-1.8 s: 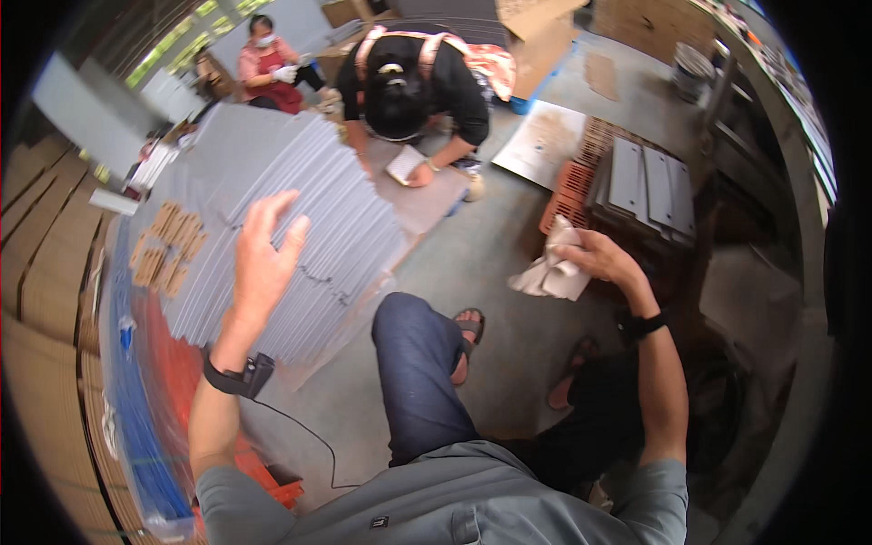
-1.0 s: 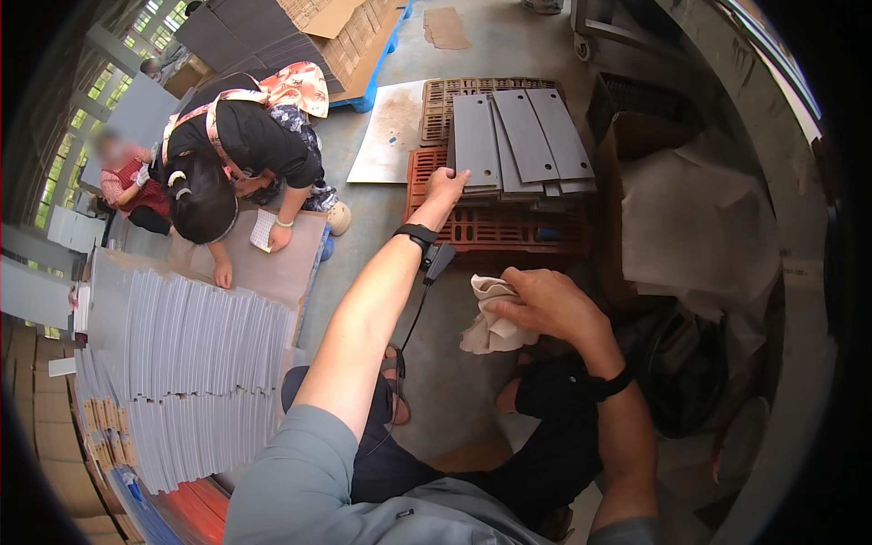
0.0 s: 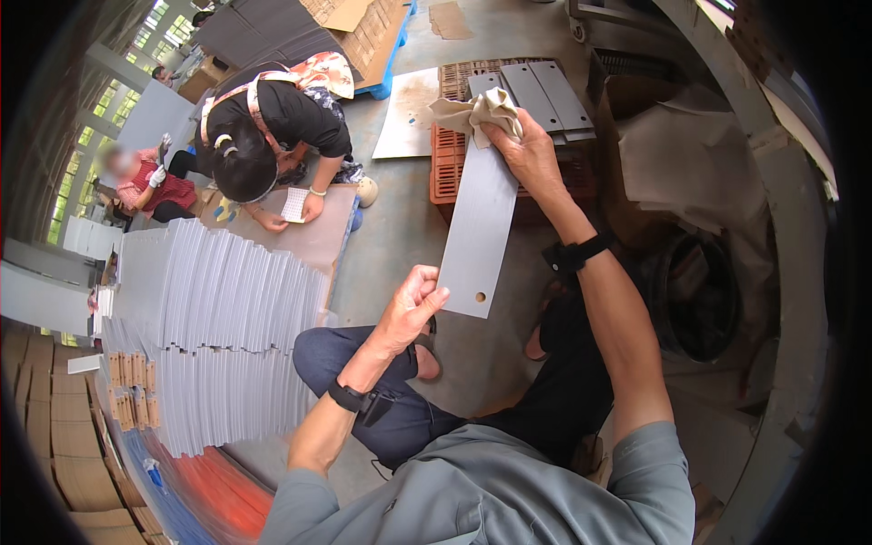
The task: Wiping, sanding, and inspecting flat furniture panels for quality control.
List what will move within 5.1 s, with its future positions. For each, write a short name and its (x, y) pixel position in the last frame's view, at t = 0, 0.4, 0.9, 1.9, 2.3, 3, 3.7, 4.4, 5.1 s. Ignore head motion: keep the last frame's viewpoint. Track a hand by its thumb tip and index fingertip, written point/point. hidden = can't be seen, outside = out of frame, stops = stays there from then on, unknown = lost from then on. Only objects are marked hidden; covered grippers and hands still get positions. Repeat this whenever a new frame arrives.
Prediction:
beige wiping cloth: (484, 113) (479, 108) (415, 226) (449, 189) (405, 283) (433, 210) (460, 199) (455, 206) (437, 224)
gray panel with two holes: (481, 211) (455, 255) (416, 216) (429, 241) (415, 226) (445, 244) (427, 234) (422, 233) (419, 232)
left hand: (443, 288)/(445, 277) (425, 252)/(481, 255) (370, 209)/(426, 196) (389, 225)/(450, 223) (382, 224)/(437, 218) (409, 230)/(467, 231) (393, 222)/(444, 216) (389, 217)/(437, 206) (390, 215)/(436, 202)
right hand: (485, 128)/(494, 118) (484, 120)/(486, 114) (449, 235)/(423, 215) (465, 198)/(451, 174) (438, 302)/(420, 293) (454, 217)/(438, 200) (474, 204)/(464, 183) (471, 210)/(461, 188) (450, 257)/(449, 214)

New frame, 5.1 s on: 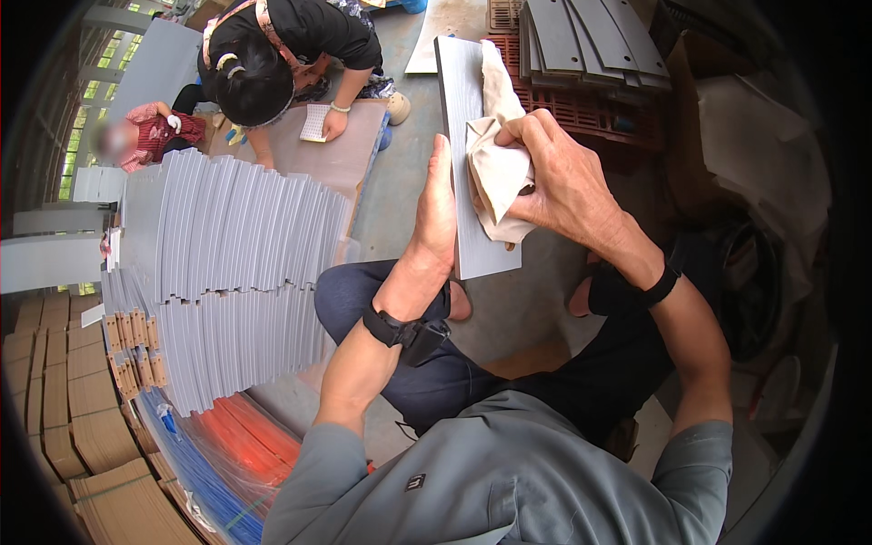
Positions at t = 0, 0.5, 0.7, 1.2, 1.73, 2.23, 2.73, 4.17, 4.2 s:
beige wiping cloth: (496, 153) (497, 163) (496, 156) (492, 158) (472, 196) (461, 206) (548, 82) (495, 177) (478, 214)
gray panel with two holes: (474, 161) (476, 166) (477, 165) (431, 143) (423, 132) (435, 142) hidden (443, 136) (443, 137)
left hand: (436, 136)/(493, 126) (441, 140)/(495, 133) (443, 139)/(497, 133) (370, 132)/(433, 107) (370, 127)/(440, 99) (393, 135)/(464, 117) unknown
right hand: (507, 196)/(512, 142) (505, 198)/(512, 147) (506, 190)/(508, 144) (500, 167)/(500, 143) (497, 220)/(484, 199) (499, 217)/(474, 205) (561, 85)/(551, 61) (520, 209)/(497, 191) (512, 239)/(480, 230)

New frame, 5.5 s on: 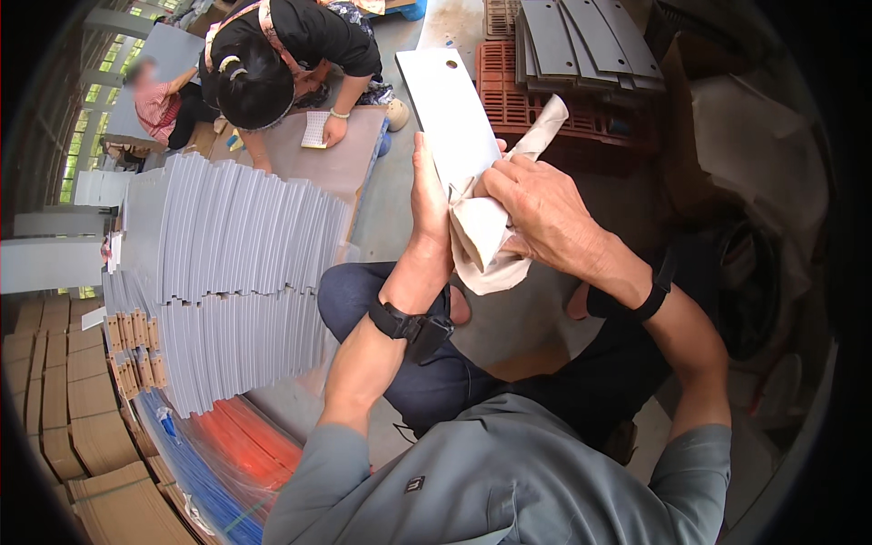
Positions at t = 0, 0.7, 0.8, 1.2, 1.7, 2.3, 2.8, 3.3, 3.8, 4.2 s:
beige wiping cloth: (490, 232) (541, 185) (545, 181) (536, 173) (510, 209) (506, 201) (532, 105) (548, 89) (602, 53) (474, 185)
gray panel with two holes: (458, 153) (435, 149) (434, 148) (428, 144) (431, 142) (449, 146) (536, 200) (536, 199) (505, 178) (514, 202)
left hand: (413, 134)/(477, 124) (382, 141)/(453, 119) (380, 141)/(454, 117) (375, 141)/(451, 115) (384, 144)/(458, 122) (400, 144)/(473, 131) (497, 179)/(553, 203) (493, 179)/(545, 202) (502, 160)/(507, 161) (517, 207)/(504, 171)
right hand: (500, 229)/(492, 190) (543, 177)/(546, 150) (551, 170)/(553, 147) (532, 160)/(545, 141) (507, 195)/(502, 195) (516, 178)/(523, 165) (529, 100)/(532, 67) (527, 85)/(523, 67) (649, 18)/(621, 20) (496, 148)/(478, 103)

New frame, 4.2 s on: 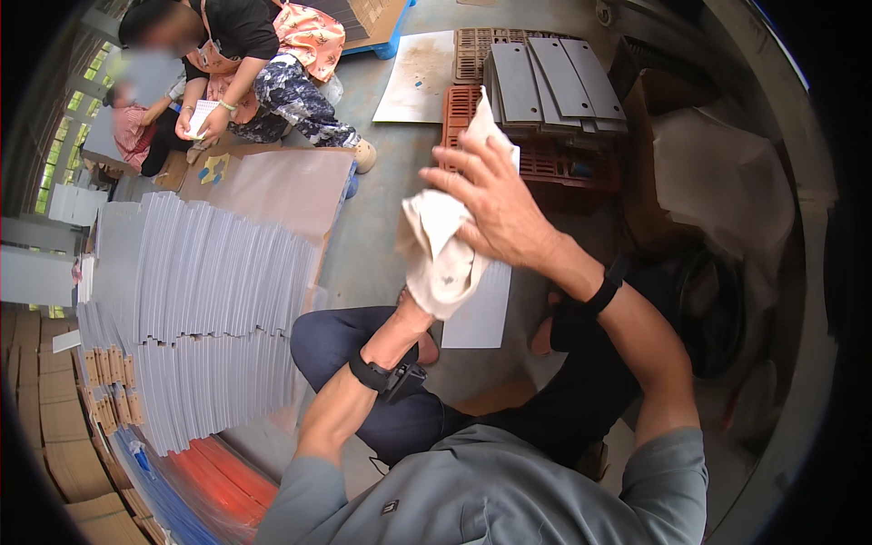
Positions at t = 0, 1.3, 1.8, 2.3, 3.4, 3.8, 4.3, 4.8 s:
beige wiping cloth: (446, 238) (484, 124) (429, 202) (399, 229) (541, 354) (563, 301) (642, 241) (622, 261)
gray panel with two holes: (482, 252) (472, 250) (449, 227) (456, 242) (543, 326) (532, 332) (536, 331) (527, 332)
left hand: (486, 258)/(474, 222) (431, 215)/(498, 228) (432, 221)/(459, 207) (419, 245)/(470, 248) (501, 306)/(540, 319) (512, 296)/(553, 332) (510, 303)/(547, 337) (500, 306)/(540, 338)
right hand: (467, 203)/(452, 158) (510, 118)/(505, 107) (455, 184)/(449, 163) (437, 207)/(426, 185) (543, 375)/(547, 355) (583, 324)/(585, 306) (651, 247)/(646, 232) (637, 271)/(625, 253)

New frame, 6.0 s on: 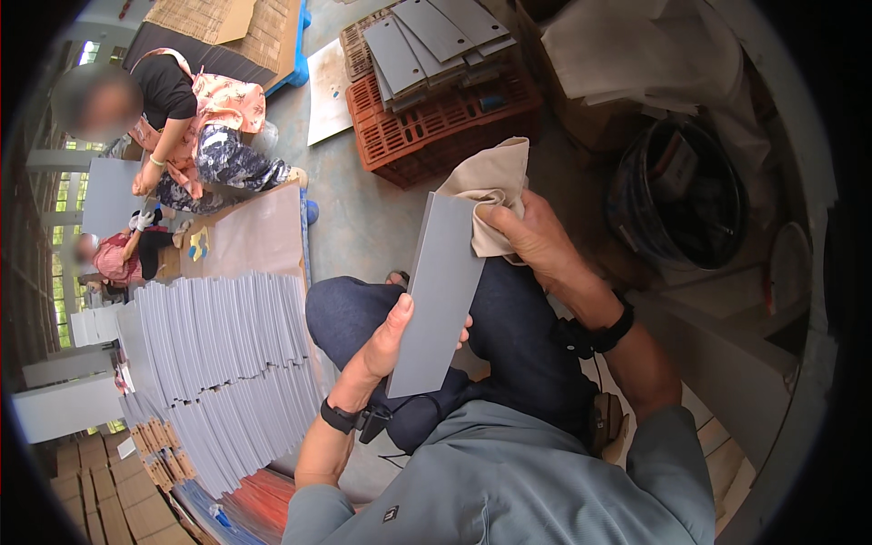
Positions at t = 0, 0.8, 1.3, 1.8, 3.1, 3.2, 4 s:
beige wiping cloth: (493, 191) (500, 190) (499, 190) (503, 188) (433, 41) (402, 10) (424, 34)
gray panel with two holes: (440, 293) (442, 291) (442, 288) (444, 288) (395, 228) (386, 228) (382, 222)
left hand: (402, 295)/(460, 303) (406, 296)/(463, 300) (405, 291)/(463, 301) (407, 289)/(465, 301) (346, 219)/(423, 213) (340, 222)/(412, 211) (331, 210)/(394, 201)
right hand: (480, 209)/(472, 203) (496, 211)/(485, 202) (495, 215)/(486, 201) (503, 205)/(487, 200) (437, 36)/(436, 46) (399, 20)/(415, 20) (453, 193)/(447, 180)

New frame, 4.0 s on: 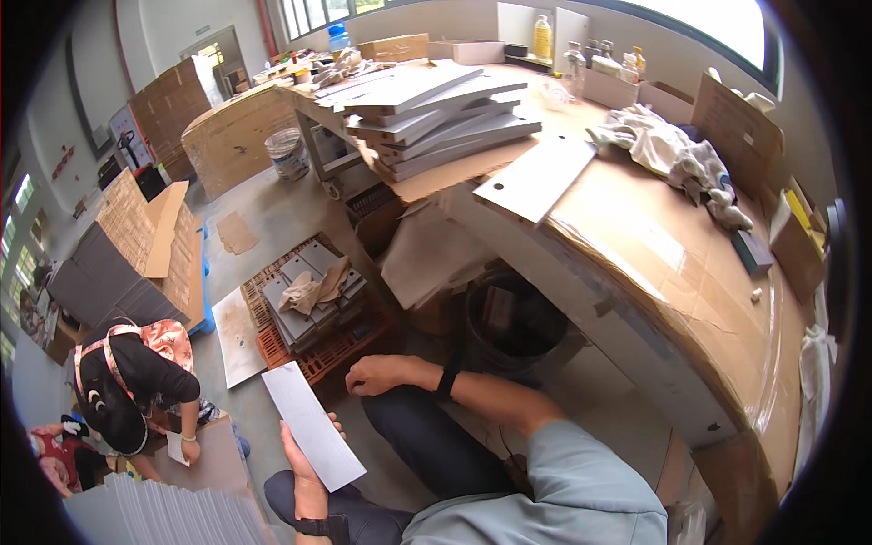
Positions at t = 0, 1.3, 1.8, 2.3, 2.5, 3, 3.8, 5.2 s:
gray panel with two holes: (313, 425) (324, 415) (261, 421) (157, 316) (157, 293) (189, 316) (230, 294) (234, 417)
small metal scraper blade: hidden hidden hidden hidden hidden (313, 106) hidden (258, 318)
left hand: (277, 423)/(317, 410) (297, 407)/(335, 410) (233, 403)/(279, 414) (130, 307)/(171, 309) (134, 284)/(177, 288) (160, 309)/(208, 320) (213, 287)/(253, 294) (207, 425)/(249, 408)
right hand: (352, 395)/(345, 389) (382, 407)/(395, 399) (345, 427)/(358, 428) (200, 120)/(206, 131) (241, 92)/(244, 97) (325, 104)/(322, 106) (345, 120)/(345, 118) (264, 318)/(261, 327)

